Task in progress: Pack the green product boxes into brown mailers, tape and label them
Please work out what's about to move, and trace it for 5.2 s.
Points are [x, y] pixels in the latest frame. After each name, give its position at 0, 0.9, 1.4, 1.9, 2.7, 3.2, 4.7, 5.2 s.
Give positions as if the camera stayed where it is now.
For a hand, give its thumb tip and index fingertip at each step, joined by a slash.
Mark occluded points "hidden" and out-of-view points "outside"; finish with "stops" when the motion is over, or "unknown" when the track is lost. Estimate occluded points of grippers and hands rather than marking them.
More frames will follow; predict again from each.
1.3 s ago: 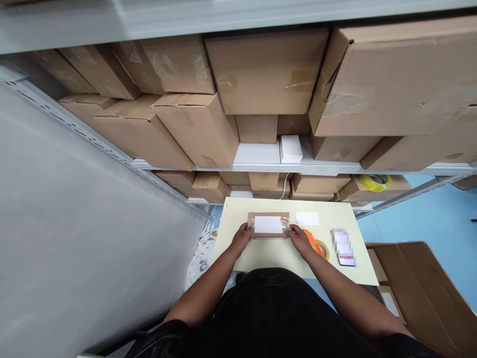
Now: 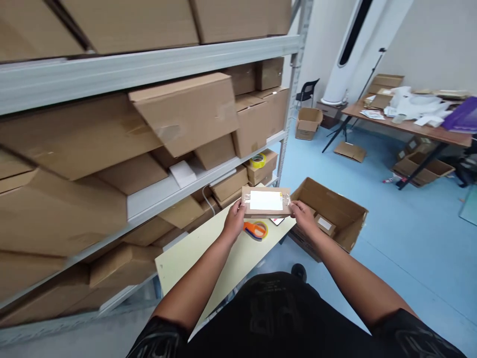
brown mailer box with white label: [266, 202] [335, 201] [325, 226] [325, 226] hidden hidden hidden hidden
left hand: [245, 203]/[245, 199] [339, 178]/[337, 180] [320, 178]/[318, 184] [289, 179]/[290, 186] [263, 320]/[261, 315] outside unknown
right hand: [291, 203]/[287, 205] [377, 196]/[370, 201] [361, 200]/[358, 207] [331, 185]/[327, 190] [274, 240]/[273, 243] outside unknown

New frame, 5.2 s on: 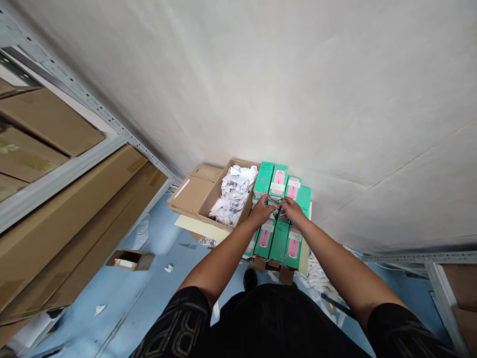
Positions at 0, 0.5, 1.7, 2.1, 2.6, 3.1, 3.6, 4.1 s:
green product box: [278, 183] [281, 195] [351, 272] outside outside outside outside outside
left hand: [277, 206]/[272, 196] [273, 205]/[272, 207] [320, 262]/[319, 264] outside/[373, 345] outside outside outside outside
right hand: [279, 200]/[280, 197] [286, 209]/[287, 213] [365, 268]/[359, 265] outside outside outside outside outside

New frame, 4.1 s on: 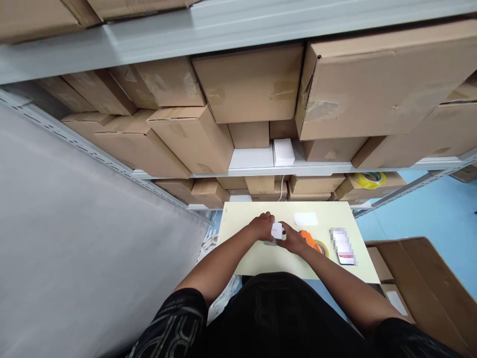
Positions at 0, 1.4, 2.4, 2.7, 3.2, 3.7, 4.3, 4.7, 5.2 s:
white bottle with metallic lid: hidden hidden hidden hidden [270, 233] [274, 231] [273, 229] [270, 224] [259, 221]
left hand: [271, 241]/[274, 225] [271, 235]/[273, 226] [269, 231]/[269, 227] [268, 228]/[269, 225] [259, 233]/[264, 227] [276, 239]/[269, 228] [275, 239]/[268, 228] [274, 231]/[263, 219] [239, 217]/[238, 219]
right hand: [277, 244]/[276, 225] [274, 244]/[273, 225] [268, 239]/[273, 218] [272, 235]/[273, 219] [281, 236]/[279, 222] [280, 245]/[277, 226] [272, 243]/[272, 228] [274, 241]/[273, 225] [277, 240]/[282, 216]

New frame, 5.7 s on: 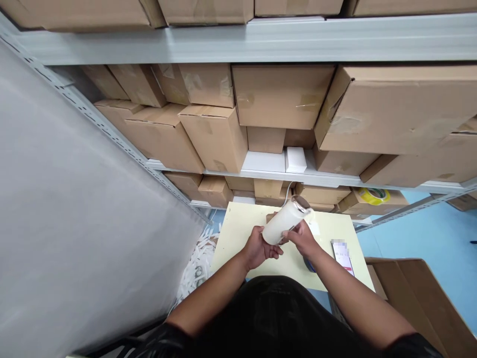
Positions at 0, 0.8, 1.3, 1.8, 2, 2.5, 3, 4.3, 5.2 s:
white bottle with metallic lid: [285, 221] [287, 217] [291, 220] [304, 231] [308, 237] [293, 246] [268, 246] [272, 239] [281, 244]
left hand: [265, 225]/[281, 233] [278, 233]/[282, 222] [280, 228]/[287, 225] [306, 245]/[301, 228] [307, 249]/[304, 234] [289, 258]/[294, 245] [261, 263]/[273, 244] [268, 255]/[275, 237] [280, 272]/[285, 239]
right hand: [282, 231]/[281, 215] [290, 208]/[291, 197] [296, 211]/[295, 202] [309, 222]/[305, 206] [313, 224]/[302, 211] [299, 232]/[289, 219] [272, 236]/[270, 222] [280, 230]/[280, 217] [285, 246]/[292, 214]

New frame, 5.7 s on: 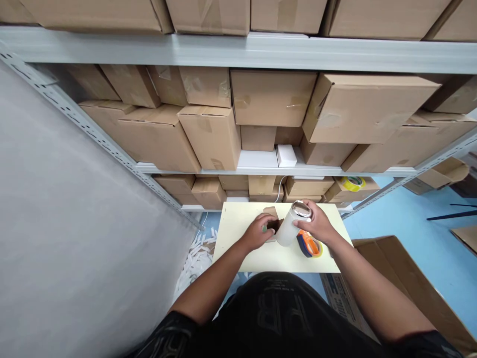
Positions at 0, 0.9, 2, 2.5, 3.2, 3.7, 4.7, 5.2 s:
green product box: [273, 227] [272, 231] [277, 231] [277, 232] [276, 230] [276, 230] [263, 224] [239, 208]
white bottle with metallic lid: [293, 224] [278, 227] [277, 228] hidden hidden hidden hidden hidden
left hand: [276, 234]/[280, 221] [268, 235]/[269, 220] [268, 236]/[267, 220] [271, 231]/[275, 223] [273, 236]/[277, 233] [273, 237]/[278, 237] [263, 236]/[259, 222] [238, 216]/[237, 205]
right hand: [294, 221]/[297, 206] [281, 233]/[277, 220] [287, 225]/[287, 215] [282, 235]/[278, 229] [282, 235]/[282, 228] [282, 236]/[282, 229] [270, 238]/[266, 224] [243, 220]/[242, 208]

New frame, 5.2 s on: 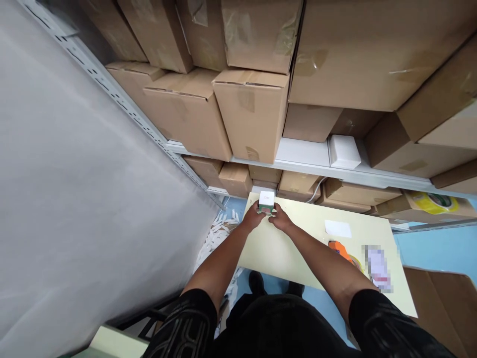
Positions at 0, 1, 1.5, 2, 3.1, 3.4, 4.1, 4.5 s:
left hand: [265, 214]/[265, 201] [264, 254]/[262, 247] [308, 273]/[306, 267] [317, 274]/[312, 269] [268, 351]/[265, 341] outside outside unknown
right hand: [270, 219]/[270, 204] [300, 246]/[297, 240] [384, 278]/[374, 270] [383, 281]/[375, 267] [308, 281]/[298, 273] [256, 357]/[249, 341] outside unknown

